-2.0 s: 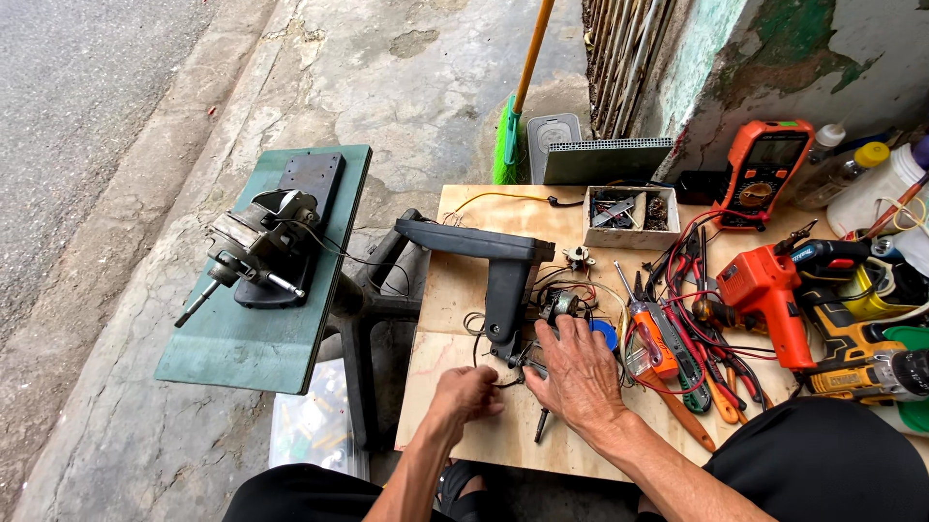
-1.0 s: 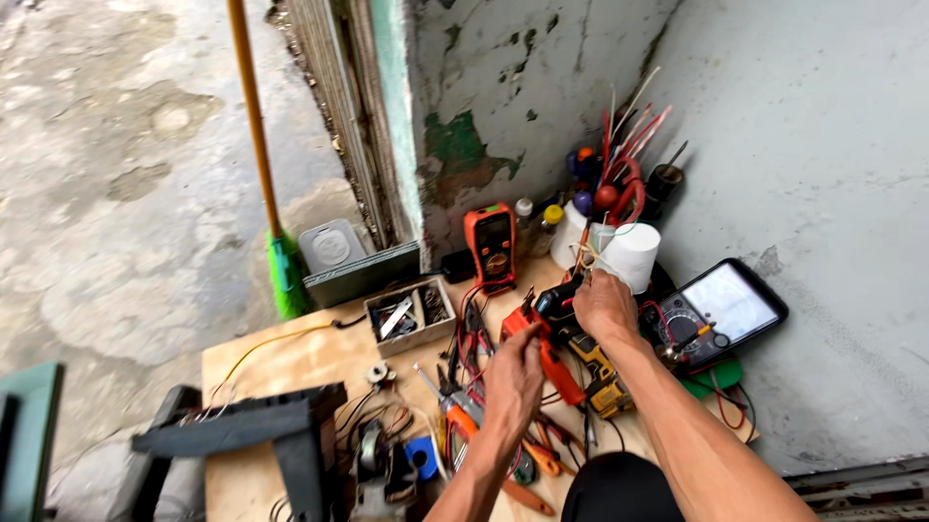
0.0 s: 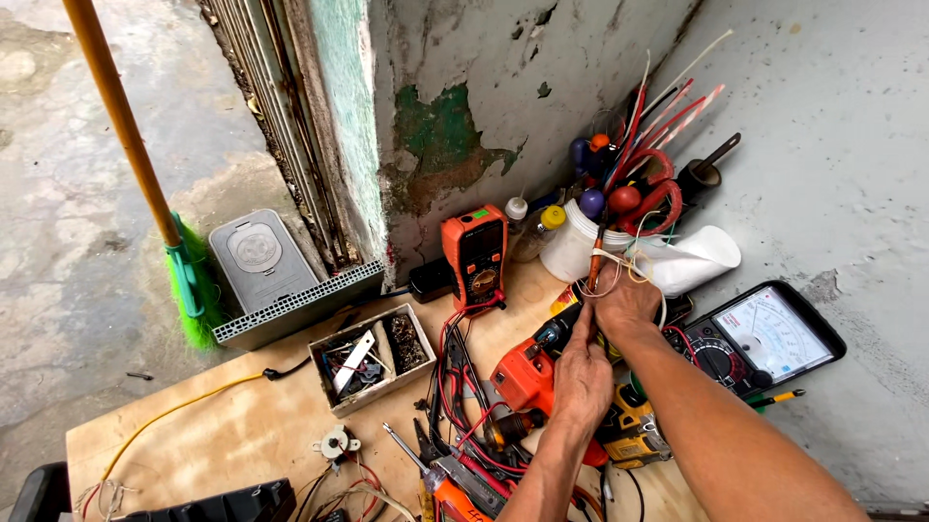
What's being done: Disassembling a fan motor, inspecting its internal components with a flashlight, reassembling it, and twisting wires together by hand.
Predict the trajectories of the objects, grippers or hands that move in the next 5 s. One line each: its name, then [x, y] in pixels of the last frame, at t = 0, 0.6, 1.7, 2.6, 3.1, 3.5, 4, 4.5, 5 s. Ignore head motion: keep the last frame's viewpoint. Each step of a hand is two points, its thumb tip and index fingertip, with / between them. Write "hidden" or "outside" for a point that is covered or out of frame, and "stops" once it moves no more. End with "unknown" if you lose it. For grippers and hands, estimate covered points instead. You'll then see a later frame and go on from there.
dark grey fan stand with motor: [232, 509] [232, 509] [232, 509] [274, 510] [281, 516] [292, 510] [291, 509] [305, 516] [305, 513]
left hand: [595, 346]/[591, 299] [593, 367]/[581, 320] outside outside outside outside outside outside outside
right hand: [606, 281]/[608, 276] [598, 314]/[610, 307] outside outside outside outside outside outside outside

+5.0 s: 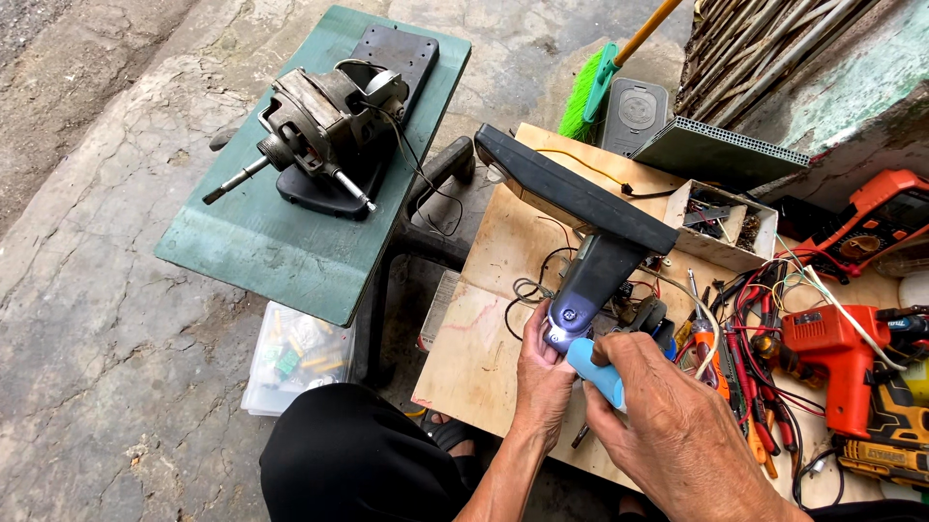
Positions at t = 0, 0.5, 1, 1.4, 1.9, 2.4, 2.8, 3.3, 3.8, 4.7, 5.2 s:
blue and white flashlight: [597, 371] [598, 378] [595, 382] [601, 381] [605, 378] [644, 340] [678, 315] [699, 345] [690, 347] [838, 324] outside
left hand: [588, 353]/[549, 298] [585, 358]/[550, 299] [590, 357]/[552, 299] [584, 353]/[550, 298] [586, 352]/[550, 299] [585, 336]/[546, 290] [580, 332]/[526, 289] [565, 343]/[515, 290] [533, 321]/[519, 294] [580, 317]/[547, 285] [575, 314]/[547, 284]
right hand: [590, 391]/[598, 362] [602, 393]/[604, 367] [596, 402]/[601, 362] [600, 400]/[606, 361] [603, 389]/[607, 360] [657, 308]/[659, 321] [701, 309]/[659, 294] [685, 296]/[652, 324] [672, 300]/[658, 334] [790, 327]/[792, 317] outside

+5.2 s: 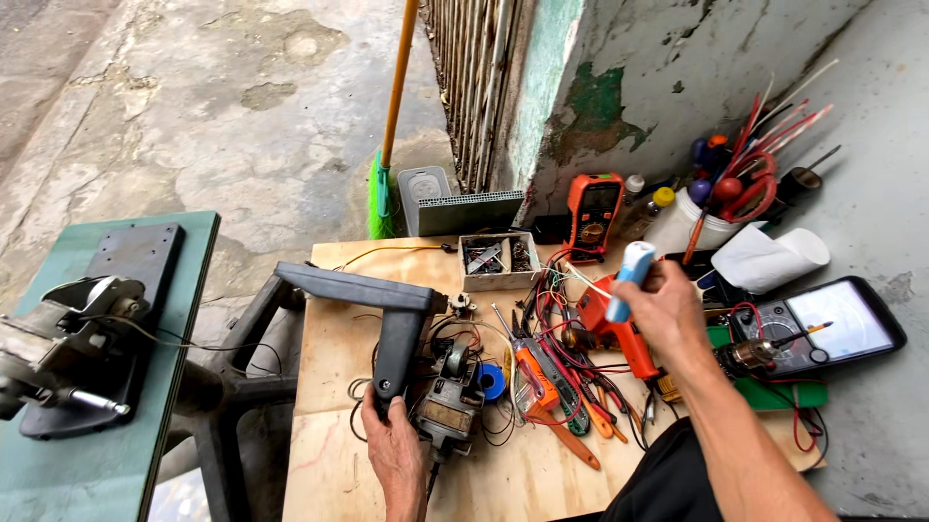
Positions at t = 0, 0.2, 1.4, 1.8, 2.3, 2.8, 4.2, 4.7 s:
blue and white flashlight: [629, 281] [693, 253] [691, 237] [692, 265] hidden hidden hidden hidden
dark grey fan stand with motor: [399, 336] [399, 337] [410, 335] [410, 335] [397, 345] [389, 352] stops
thin black fan wire: [354, 406] [354, 406] [354, 406] [354, 406] [353, 415] [350, 422] [341, 436] [340, 437]
left hand: [393, 403]/[369, 385] [393, 400]/[371, 385] [566, 349]/[570, 326] [348, 391]/[349, 374] [401, 440]/[393, 431] [382, 441]/[384, 448] [404, 441]/[404, 427] [396, 439]/[405, 424]
right hand: [615, 288]/[634, 274] [679, 266]/[700, 260] [679, 242]/[695, 220] [468, 385]/[483, 355] [426, 429]/[478, 362] [447, 403]/[449, 369] [414, 427]/[413, 432] [413, 425]/[409, 430]

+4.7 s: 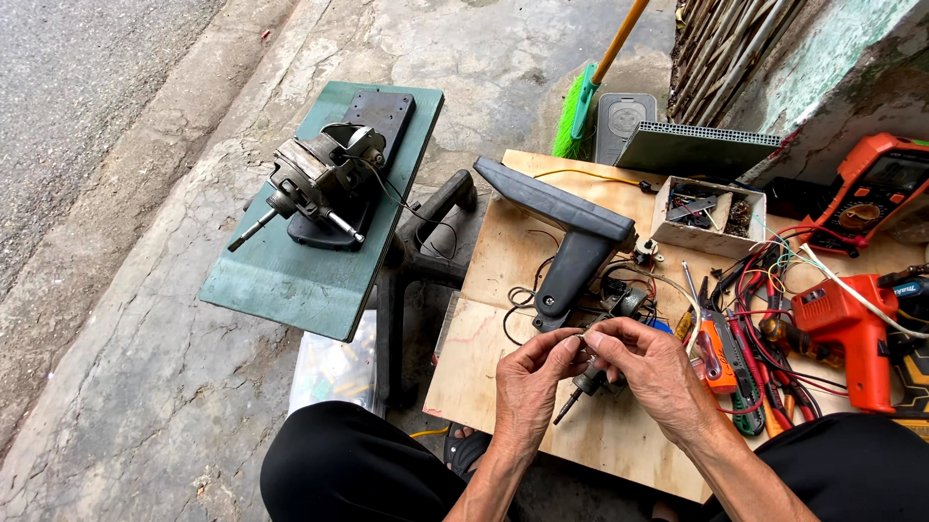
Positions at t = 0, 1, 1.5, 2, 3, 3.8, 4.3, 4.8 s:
dark grey fan stand with motor: [576, 264] [576, 264] [576, 264] [576, 264] [576, 264] [577, 257] [598, 243] [631, 234]
left hand: [573, 342]/[582, 332] [580, 347]/[582, 351] [575, 344]/[582, 345] [584, 348]/[585, 338] [511, 333]/[522, 338] [543, 346]/[541, 315] [552, 313]/[543, 297] [588, 304]/[578, 288]
right hand: [591, 336]/[582, 340] [590, 345]/[590, 349] [588, 345]/[586, 343] [593, 339]/[588, 334] [570, 341]/[569, 335] [545, 320]/[549, 325] [549, 299]/[553, 300] [574, 292]/[588, 291]

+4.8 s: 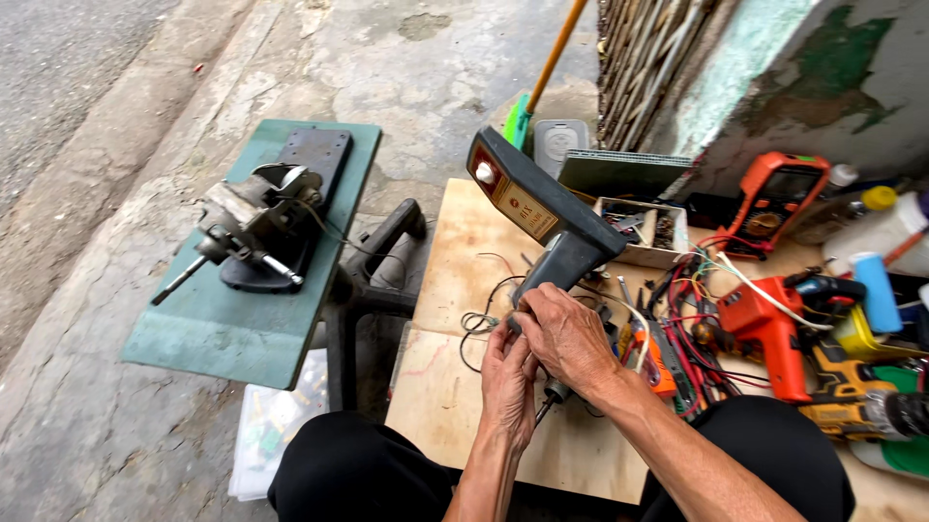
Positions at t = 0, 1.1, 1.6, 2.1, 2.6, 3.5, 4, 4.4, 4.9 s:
dark grey fan stand with motor: [563, 258] [620, 251] [616, 251] [622, 250] [624, 250] [612, 251] stops
left hand: [531, 328]/[522, 312] [602, 323]/[582, 305] [601, 322]/[581, 305] [605, 329]/[586, 308] [604, 328]/[587, 305] [591, 320]/[570, 299] [579, 324]/[561, 303] stops
right hand: [518, 317]/[530, 314] [605, 301]/[609, 319] [607, 314]/[601, 314] [610, 311]/[611, 321] [613, 312]/[606, 316] [602, 316]/[599, 311] [598, 314]/[593, 303] [591, 314]/[591, 300] [586, 315]/[583, 307]

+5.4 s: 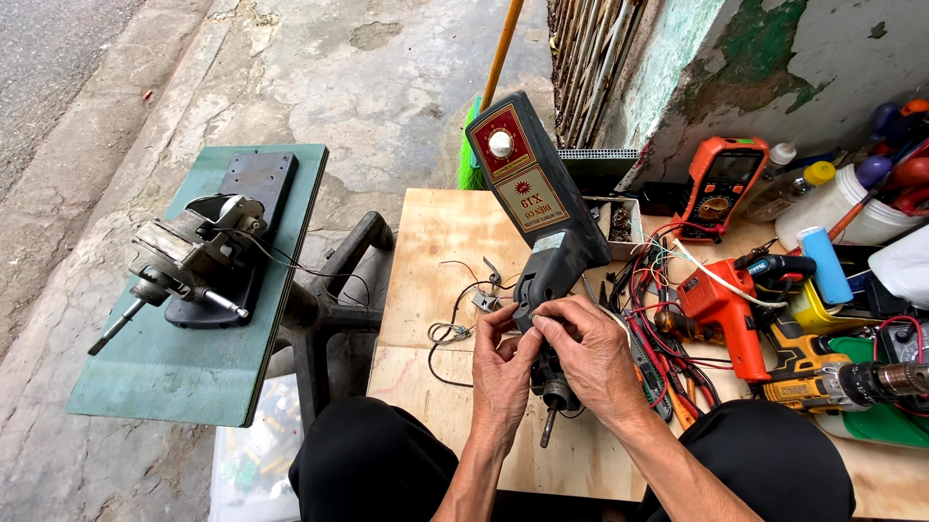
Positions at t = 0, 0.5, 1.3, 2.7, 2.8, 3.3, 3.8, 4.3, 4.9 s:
dark grey fan stand with motor: [553, 255] [553, 255] [556, 256] [560, 256] [560, 256] [551, 256] [537, 257] [522, 262] [515, 265]
orange-handled screwdriver: hidden hidden hidden [621, 354] [621, 354] [622, 352] [622, 350] [684, 315] [562, 274]
left hand: [536, 329]/[520, 309] [538, 330]/[521, 310] [546, 336]/[528, 314] [540, 336]/[525, 318] [541, 335]/[527, 318] [536, 325]/[521, 313] [491, 305]/[487, 307] [481, 313]/[478, 313] [479, 317]/[477, 318]
right hand: [538, 322]/[536, 318] [542, 318]/[540, 318] [548, 318]/[548, 323] [536, 322]/[547, 334] [534, 318]/[552, 337] [574, 308]/[546, 317] [626, 380]/[643, 358] [681, 308]/[699, 311] [573, 252]/[586, 240]

